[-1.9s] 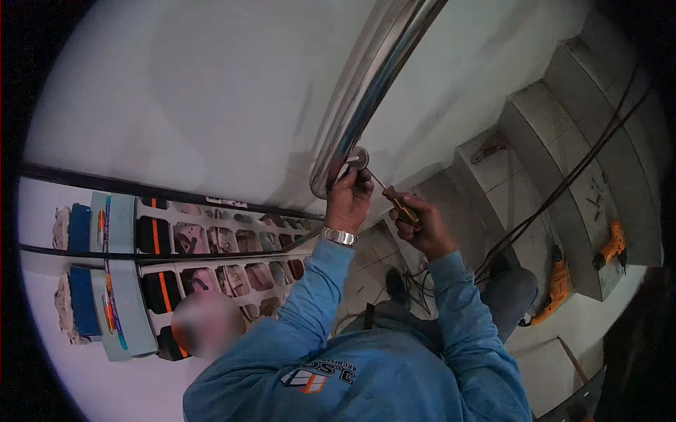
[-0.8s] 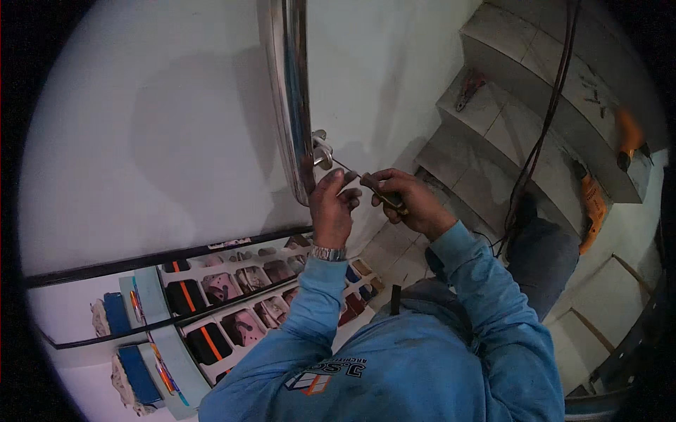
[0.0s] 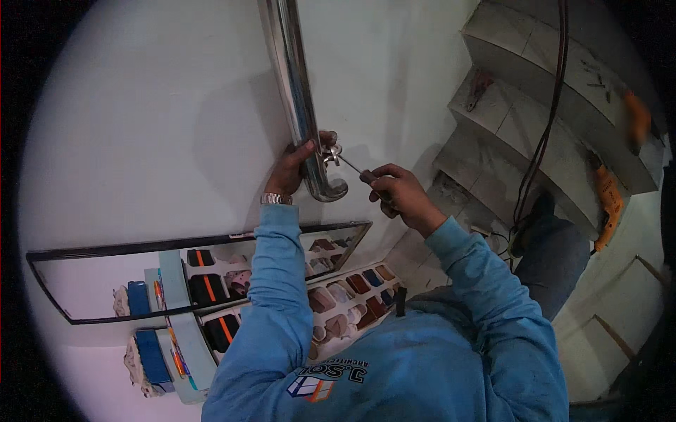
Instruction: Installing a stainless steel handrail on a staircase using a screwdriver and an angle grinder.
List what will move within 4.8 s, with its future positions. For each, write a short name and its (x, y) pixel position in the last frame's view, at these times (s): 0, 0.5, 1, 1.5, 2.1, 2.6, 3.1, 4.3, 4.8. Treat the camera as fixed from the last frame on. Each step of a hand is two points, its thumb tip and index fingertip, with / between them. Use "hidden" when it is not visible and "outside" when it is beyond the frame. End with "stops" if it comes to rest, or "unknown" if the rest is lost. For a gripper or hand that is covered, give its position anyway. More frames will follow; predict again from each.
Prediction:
screwdriver with brown and yellow handle: (368, 176) (372, 178) (359, 168) (364, 166) (368, 168) (374, 161) stops
left hand: (312, 141)/(328, 135) (317, 144)/(328, 142) (309, 146)/(317, 143) (304, 143)/(310, 140) (309, 141)/(318, 137) stops
right hand: (375, 184)/(371, 178) (389, 179)/(373, 177) (379, 178)/(368, 173) (376, 186)/(373, 167) (379, 183)/(373, 163) (393, 166)/(383, 161) (401, 168)/(387, 161) (387, 183)/(381, 157) (385, 188)/(375, 157)

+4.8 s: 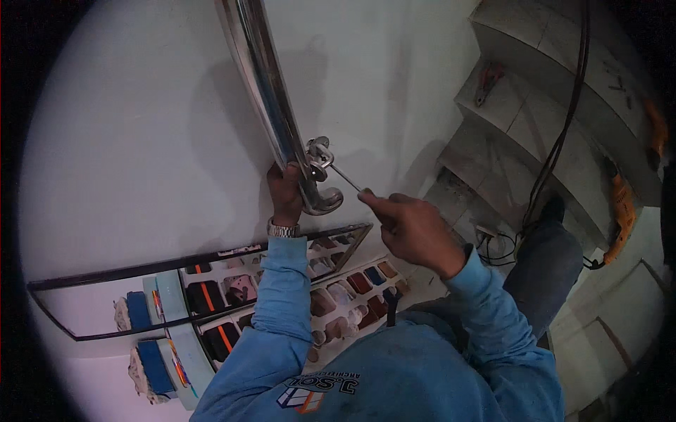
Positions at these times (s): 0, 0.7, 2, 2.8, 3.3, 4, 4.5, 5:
screwdriver with brown and yellow handle: (362, 193) (364, 197) (354, 207) (351, 228) (351, 220) (354, 244) (344, 233) (377, 255)
left hand: (288, 163)/(300, 155) (290, 164)/(301, 157) (289, 229)/(280, 215) (309, 200)/(311, 198) (315, 183)/(318, 179) (310, 210)/(312, 207) (301, 202)/(304, 196) (314, 197)/(312, 196)
right hand: (377, 222)/(365, 186) (378, 221)/(372, 188) (375, 223)/(362, 201) (356, 245)/(363, 235) (361, 256)/(373, 231) (364, 276)/(371, 248) (350, 275)/(369, 247) (372, 288)/(401, 265)

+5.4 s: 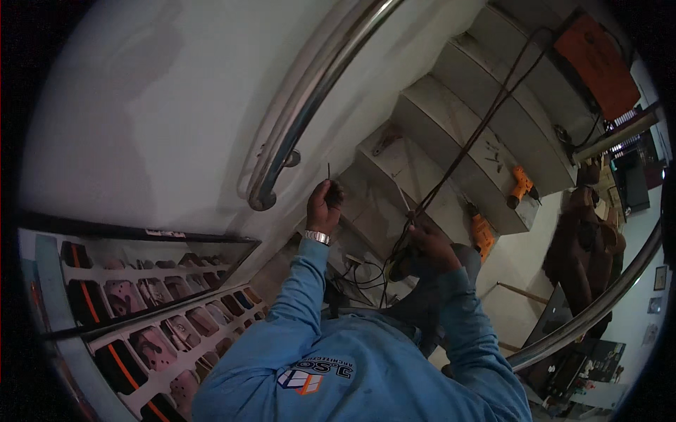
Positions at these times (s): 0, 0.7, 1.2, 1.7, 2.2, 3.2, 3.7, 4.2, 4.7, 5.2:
screwdriver with brown and yellow handle: (410, 214) (407, 204) (413, 195) (422, 188) (440, 175) (413, 216) (396, 238) (368, 243) (373, 240) (376, 221)
long metal screw: (328, 173) (383, 219) (394, 208) (397, 202) (416, 174) hidden hidden hidden (291, 261) (304, 237)
left hand: (322, 183)/(327, 182) (383, 224)/(380, 224) (395, 205)/(391, 207) (398, 198)/(394, 198) (418, 174)/(412, 172) (293, 301)/(292, 297) (296, 323)/(298, 321) (281, 295)/(281, 291) (287, 264)/(289, 255) (302, 238)/(304, 228)
right hand: (411, 227)/(411, 232) (409, 208)/(402, 219) (415, 199)/(407, 209) (422, 192)/(419, 199) (441, 179)/(434, 187) (412, 223)/(410, 228) (392, 243)/(392, 250) (368, 250)/(371, 252) (372, 246)/(374, 246) (375, 228)/(376, 232)

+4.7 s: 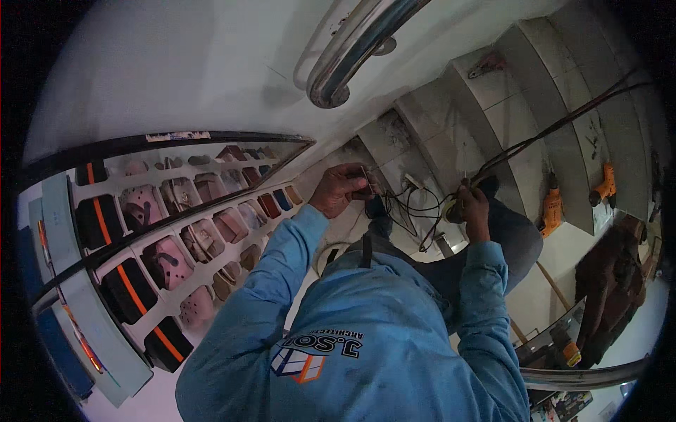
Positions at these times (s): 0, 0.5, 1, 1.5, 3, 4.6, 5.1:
screwdriver with brown and yellow handle: (465, 179) (479, 160) (493, 136) (505, 130) (534, 106) hidden hidden
long metal screw: (368, 178) (396, 153) (424, 110) (461, 97) hidden hidden hidden
left hand: (361, 181)/(366, 170) (395, 154)/(399, 141) (426, 110)/(422, 103) (460, 96)/(459, 88) (435, 156)/(435, 145) unknown
right hand: (462, 186)/(461, 186) (478, 169)/(474, 173) (494, 150)/(487, 151) (506, 142)/(500, 145) (534, 119)/(534, 114) unknown

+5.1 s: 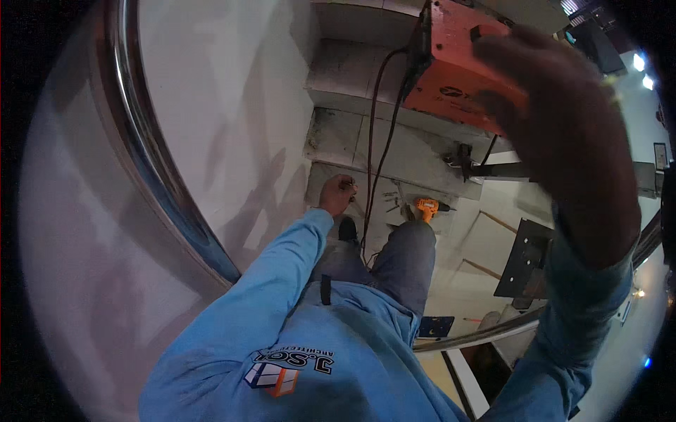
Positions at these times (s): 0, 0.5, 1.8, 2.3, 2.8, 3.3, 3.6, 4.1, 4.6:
long metal screw: (352, 190) (415, 91) hidden hidden hidden hidden hidden hidden hidden
left hand: (369, 195)/(364, 187) (423, 93)/(417, 89) unknown

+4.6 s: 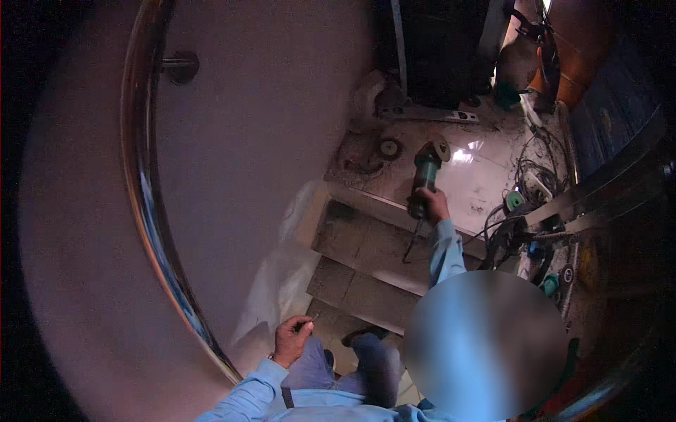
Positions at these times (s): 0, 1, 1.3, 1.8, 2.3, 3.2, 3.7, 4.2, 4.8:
long metal screw: (315, 319) (479, 230) (490, 234) (494, 232) (487, 240) (469, 242) (463, 242) (459, 240) (455, 246)
teal angle grinder with metal head: (425, 177) (476, 340) (484, 338) (485, 325) (473, 330) (475, 321) (469, 319) stops
left hand: (315, 326)/(314, 323) (470, 232)/(468, 228) (482, 233)/(481, 228) (484, 235)/(487, 224) (477, 242)/(480, 233) (460, 244)/(462, 235) (457, 244)/(458, 236) (451, 247)/(452, 239) (451, 253)/(449, 243)
right hand: (425, 190)/(426, 190) (496, 359)/(483, 317) (511, 340)/(496, 306) (514, 323)/(497, 297) (501, 327)/(484, 304) (497, 306)/(493, 283) (489, 300)/(489, 281) (485, 301)/(482, 283) (487, 299)/(480, 286)

